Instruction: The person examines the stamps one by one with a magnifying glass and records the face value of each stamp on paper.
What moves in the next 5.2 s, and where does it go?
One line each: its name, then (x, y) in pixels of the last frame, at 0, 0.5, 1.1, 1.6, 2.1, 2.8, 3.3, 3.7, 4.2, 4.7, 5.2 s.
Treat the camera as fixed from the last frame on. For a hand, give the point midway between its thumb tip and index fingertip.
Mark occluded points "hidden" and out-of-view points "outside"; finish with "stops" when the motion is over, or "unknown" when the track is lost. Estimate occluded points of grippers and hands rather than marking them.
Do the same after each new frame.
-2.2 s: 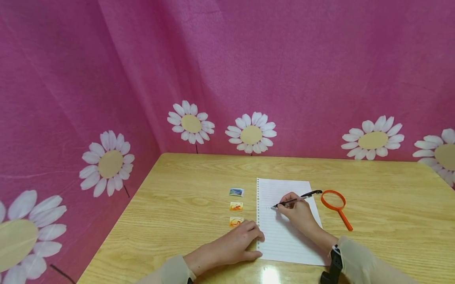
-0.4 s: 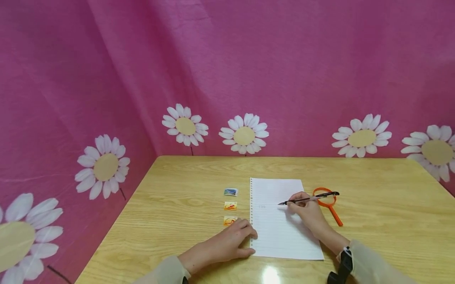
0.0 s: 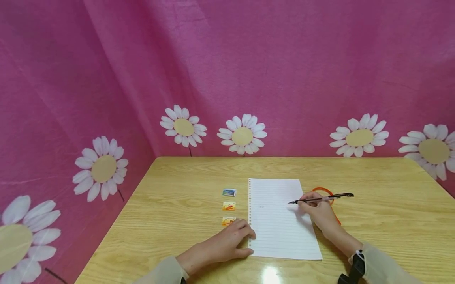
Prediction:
black ballpoint pen: (321, 199) (336, 199) (359, 200) (379, 202) (386, 204) (387, 202) (385, 202) (377, 205) (371, 215) (361, 220) (363, 220)
right hand: (298, 198) (310, 196) (329, 196) (345, 195) (353, 193) (351, 193) (351, 193) (359, 190) (357, 191) (347, 196) (345, 198)

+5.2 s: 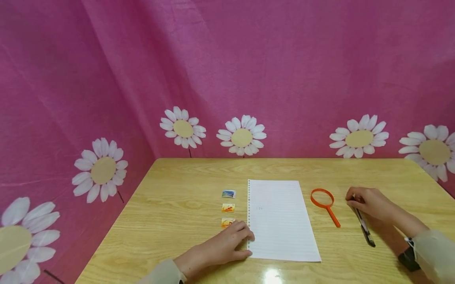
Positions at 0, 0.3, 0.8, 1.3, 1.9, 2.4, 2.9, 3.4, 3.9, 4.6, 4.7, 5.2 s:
left hand: (255, 243) (255, 243) (252, 235) (240, 218) (231, 206) stops
right hand: (345, 199) (344, 199) (345, 196) (342, 202) (338, 211) (334, 219) (331, 218) (333, 216) (336, 216) (334, 214) stops

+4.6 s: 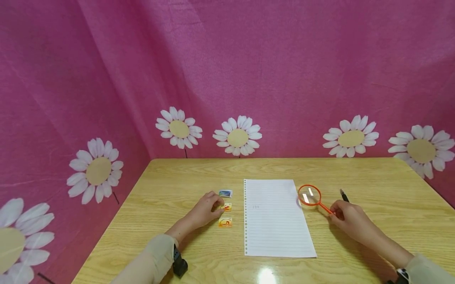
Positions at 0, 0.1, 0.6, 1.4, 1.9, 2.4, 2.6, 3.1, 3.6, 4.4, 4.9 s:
orange magnifying glass: (318, 204) (318, 204) (315, 205) (305, 207) (299, 207) (294, 207) (291, 207) (286, 208) (282, 208) (272, 208) (266, 209)
right hand: (328, 212) (328, 211) (325, 212) (316, 213) (310, 213) (305, 213) (303, 212) (299, 211) (294, 211) (285, 211) (279, 212)

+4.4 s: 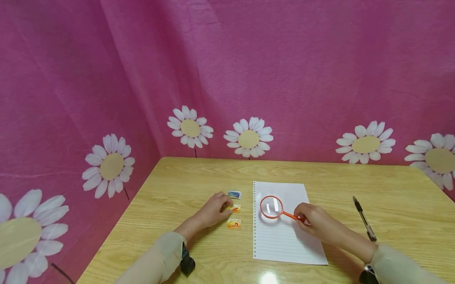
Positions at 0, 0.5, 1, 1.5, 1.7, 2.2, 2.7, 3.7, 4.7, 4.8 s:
orange magnifying glass: (282, 212) (276, 213) (271, 213) (267, 213) (265, 212) (260, 210) (257, 210) (254, 210) stops
right hand: (296, 216) (290, 216) (286, 217) (281, 216) (279, 216) (274, 213) (271, 212) stops

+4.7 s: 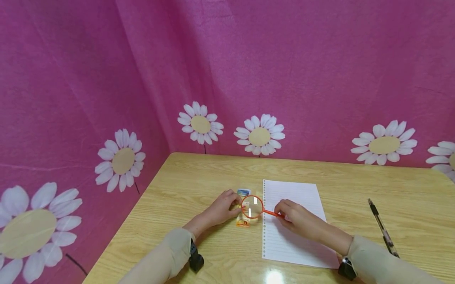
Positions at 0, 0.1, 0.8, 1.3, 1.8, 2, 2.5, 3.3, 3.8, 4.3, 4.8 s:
orange magnifying glass: (263, 211) (263, 211) (264, 211) (270, 211) (277, 212) (281, 212) (292, 213) (306, 214) (315, 215) (327, 217) (338, 218)
right hand: (278, 212) (278, 213) (279, 213) (284, 214) (291, 215) (296, 215) (306, 216) (320, 219) (328, 221) (337, 222) (351, 225)

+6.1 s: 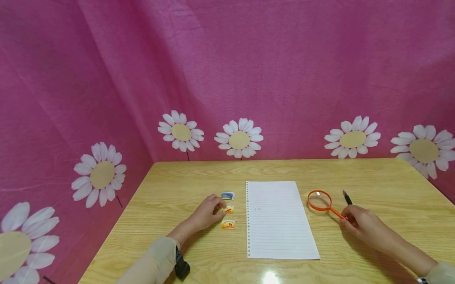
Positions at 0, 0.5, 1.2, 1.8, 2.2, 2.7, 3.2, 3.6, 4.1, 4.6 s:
left hand: (229, 208) (229, 208) (228, 208) (228, 208) (229, 208) (228, 207) (232, 209) (238, 214) (247, 226) (252, 236)
right hand: (339, 216) (339, 216) (340, 217) (332, 224) (331, 225) (330, 220) (333, 213) (334, 208) (338, 202) (343, 198)

